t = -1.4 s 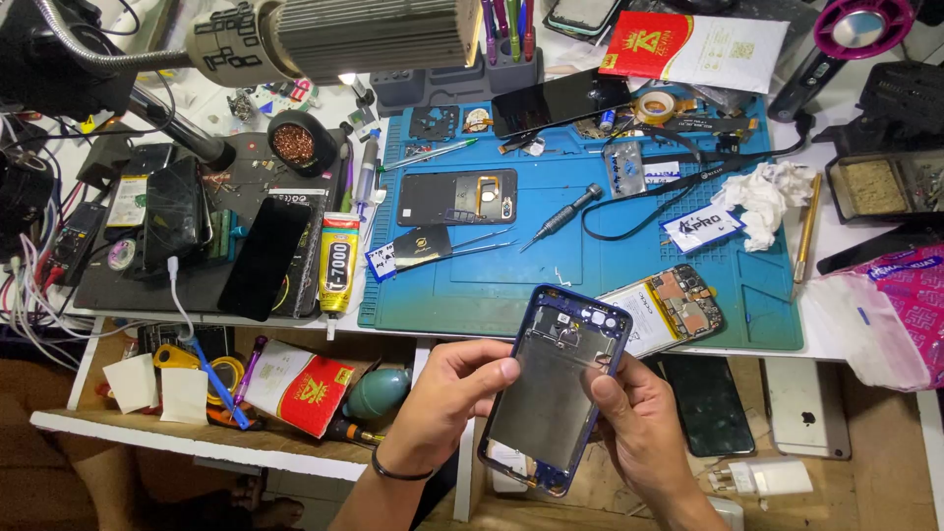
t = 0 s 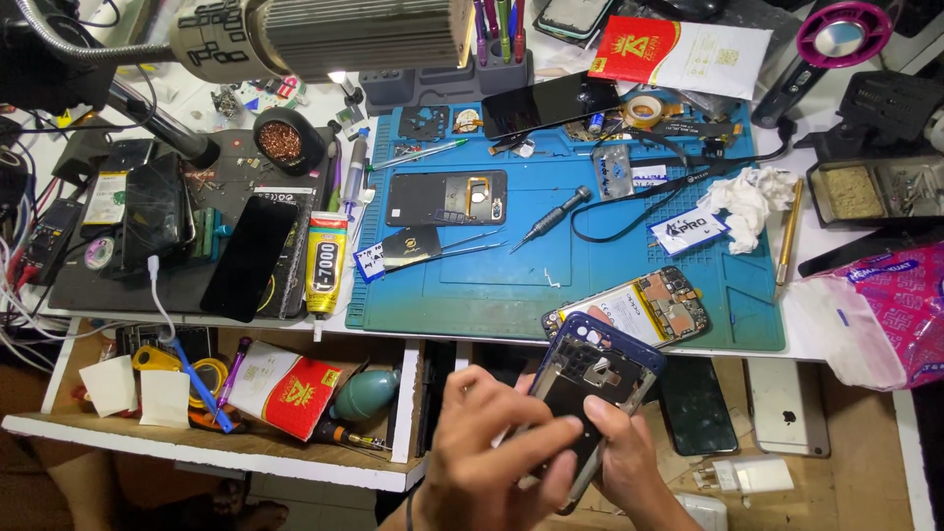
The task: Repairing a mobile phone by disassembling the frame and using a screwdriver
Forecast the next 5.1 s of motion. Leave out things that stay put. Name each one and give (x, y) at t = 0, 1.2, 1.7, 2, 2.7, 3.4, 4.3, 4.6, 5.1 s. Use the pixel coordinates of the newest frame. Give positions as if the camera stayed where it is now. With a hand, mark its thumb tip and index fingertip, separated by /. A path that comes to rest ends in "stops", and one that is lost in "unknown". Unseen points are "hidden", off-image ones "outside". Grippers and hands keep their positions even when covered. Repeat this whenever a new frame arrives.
blue phone frame: (587, 406) (557, 446) (552, 448) (553, 443) (551, 447) (548, 422) (501, 423) (502, 424) (511, 423)
silver and black metal phone plate: (581, 412) (557, 453) (552, 456) (552, 454) (550, 456) (547, 428) (499, 429) (501, 430) (508, 428)
left hand: (569, 451)/(577, 427) (549, 376)/(560, 356) (577, 382)/(587, 374) (587, 385)/(587, 372) (573, 376)/(582, 369) (528, 401)/(537, 361) (487, 405)/(496, 372) (486, 409)/(496, 377) (488, 411)/(487, 356)
right hand: (591, 402)/(558, 353) (561, 425)/(569, 323) (555, 427)/(545, 361) (558, 424)/(543, 358) (559, 420)/(552, 329) (571, 407)/(570, 322) (558, 396)/(541, 383) (559, 403)/(541, 382) (566, 387)/(549, 381)

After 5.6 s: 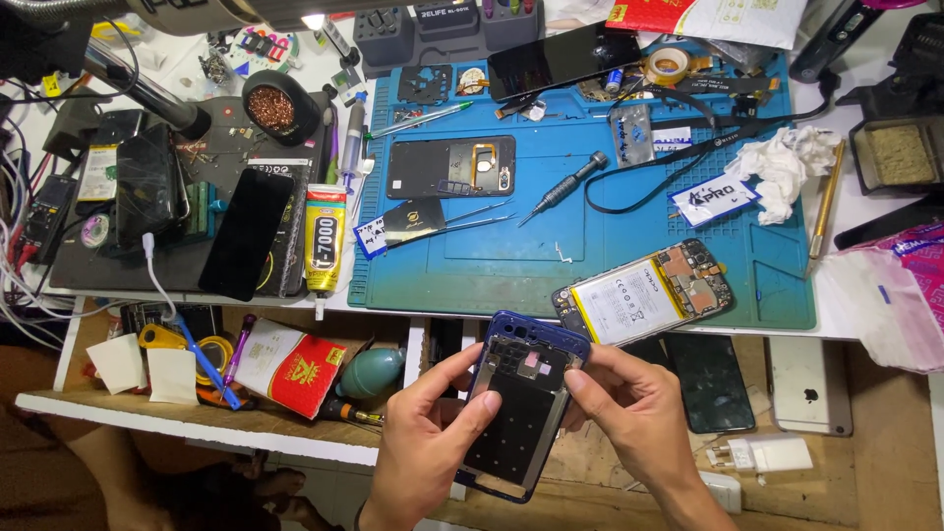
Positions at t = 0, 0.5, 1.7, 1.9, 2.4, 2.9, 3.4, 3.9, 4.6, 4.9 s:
blue phone frame: (519, 407) (524, 406) (546, 353) (548, 353) (520, 325) (523, 344) (483, 354) (479, 355) (514, 356) (505, 358)
silver and black metal phone plate: (516, 413) (521, 412) (540, 361) (542, 360) (512, 330) (517, 347) (482, 353) (477, 354) (509, 363) (498, 362)
left hand: (494, 398)/(486, 348) (494, 398)/(489, 345) (540, 424)/(515, 373) (528, 425)/(509, 375) (521, 398)/(498, 353) (531, 415)/(511, 366) (456, 409)/(524, 361) (452, 409)/(525, 356) (515, 444)/(512, 383) (528, 434)/(496, 381)
right hand: (568, 379)/(557, 362) (578, 372)/(565, 371) (610, 343)/(599, 336) (601, 350)/(590, 345) (708, 338)/(719, 341) (647, 383)/(636, 384) (646, 367)/(640, 363) (637, 337)/(647, 349) (587, 412)/(590, 379) (511, 413)/(500, 348)

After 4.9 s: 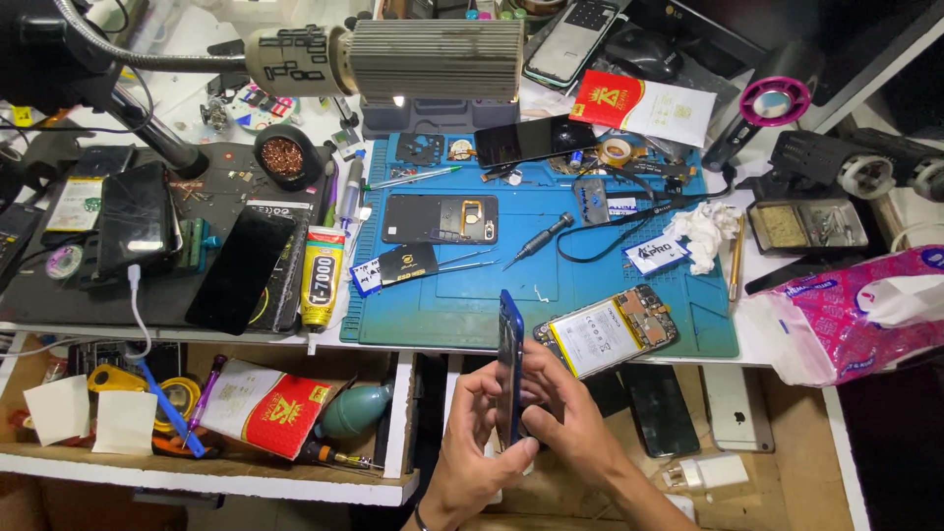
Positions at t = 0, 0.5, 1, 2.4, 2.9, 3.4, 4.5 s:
blue phone frame: (510, 375) (549, 379) (557, 373) (578, 360) (581, 395) (580, 407) (564, 415)
silver and black metal phone plate: (506, 378) (543, 387) (547, 379) (449, 317) stops
left hand: (532, 442)/(501, 397) (568, 458)/(537, 403) (566, 448)/(540, 396) (455, 348)/(443, 318) (538, 438)/(537, 434) (543, 446)/(534, 477) (517, 377)/(513, 395)
right hand: (527, 414)/(501, 369) (566, 418)/(531, 363) (576, 416)/(539, 349) (619, 368)/(587, 376) (637, 373)/(591, 325) (625, 354)/(570, 335) (611, 387)/(546, 348)

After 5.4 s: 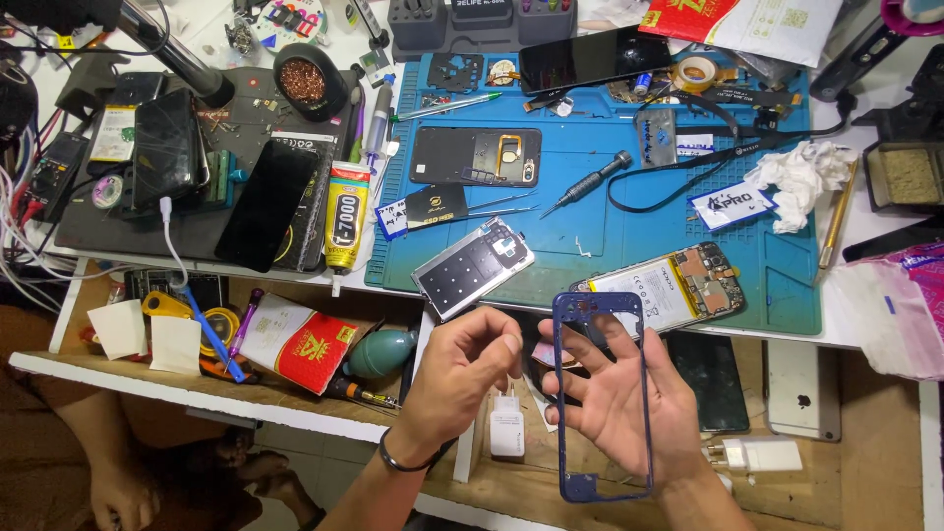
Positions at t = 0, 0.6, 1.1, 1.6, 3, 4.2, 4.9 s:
blue phone frame: (603, 397) (593, 399) (585, 393) (582, 390) (642, 356) (718, 332) (654, 332)
orange and black rotary tool: (341, 388) (341, 388) (341, 388) (341, 388) (341, 388) (234, 363) (537, 415)
red and white packet: (297, 341) (297, 341) (297, 341) (297, 341) (289, 347) (297, 308) (297, 308)
left hand: (515, 338)/(517, 352) (503, 372)/(506, 351) (526, 349)/(515, 380) (417, 352)/(395, 399) (288, 391)/(289, 335) (221, 381)/(248, 359) (590, 462)/(553, 405)
right hand: (645, 326)/(576, 309) (646, 336)/(574, 301) (644, 359)/(573, 313) (650, 342)/(562, 314) (590, 405)/(632, 281) (638, 364)/(670, 274) (617, 390)/(594, 287)

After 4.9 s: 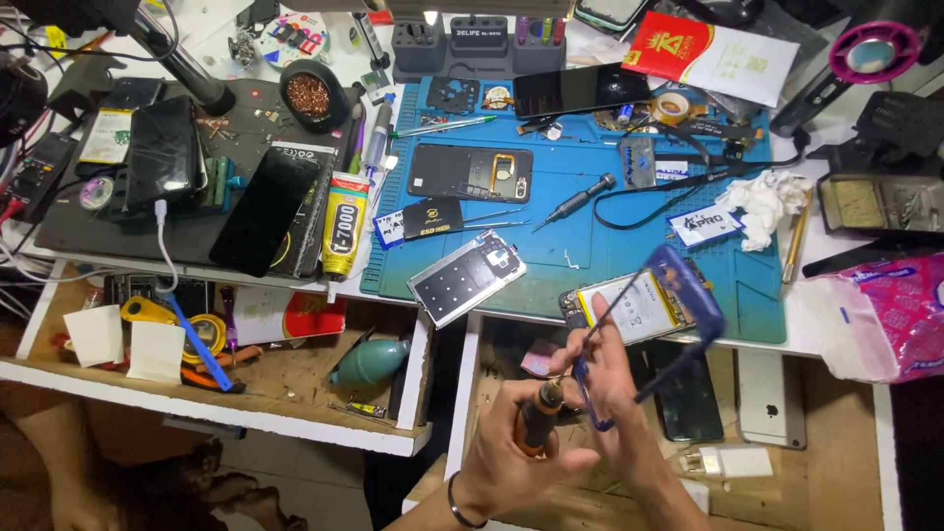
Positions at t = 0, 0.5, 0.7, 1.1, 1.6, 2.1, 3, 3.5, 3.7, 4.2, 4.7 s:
blue phone frame: (649, 336) (543, 329) (522, 315) (522, 314) (524, 317) (517, 328) (519, 323) (537, 342) (586, 370) (673, 329) (745, 302)
orange and black rotary tool: (538, 417) (506, 413) (450, 379) (444, 376) (449, 375) (448, 378) (446, 379) (492, 439) (551, 472) (457, 395) (507, 354)
left hand: (593, 458)/(556, 405) (572, 428)/(532, 406) (499, 383)/(470, 358) (491, 375)/(466, 353) (487, 369)/(470, 346) (483, 367)/(470, 351) (482, 372)/(477, 352) (539, 429)/(517, 401) (579, 485)/(570, 432) (493, 431)/(462, 372) (540, 428)/(484, 294)
right hand: (619, 387)/(591, 297) (650, 379)/(578, 312) (578, 367)/(567, 324) (571, 372)/(565, 326) (567, 384)/(569, 334) (553, 409)/(560, 356) (566, 386)/(567, 338) (577, 396)/(549, 331) (576, 332)/(564, 308) (610, 360)/(630, 258) (661, 322)/(718, 234)

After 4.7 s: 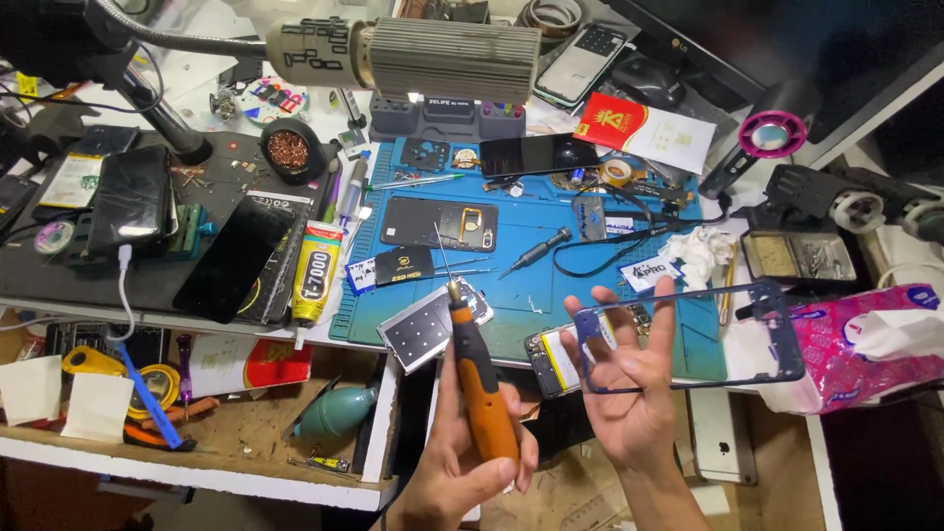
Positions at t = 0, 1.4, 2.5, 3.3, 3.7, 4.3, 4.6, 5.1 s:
blue phone frame: (689, 338) (702, 335) (786, 363) (774, 354) (761, 354) (775, 371) stops
orange and black rotary tool: (482, 391) (507, 375) (564, 434) (558, 425) (560, 423) (567, 432) (570, 436) (567, 428)
left hand: (515, 462)/(460, 334) (531, 440)/(479, 335) (569, 458)/(572, 402) (559, 447)/(562, 393) (560, 446)/(563, 394) (568, 457)/(571, 402) (568, 461)/(574, 405) (564, 453)/(568, 398)
right hand: (620, 357)/(663, 278) (645, 358)/(656, 282) (677, 355)/(759, 286) (673, 359)/(746, 283) (664, 361)/(729, 286) (687, 348)/(755, 294) (681, 351)/(763, 297) (682, 349)/(755, 295)

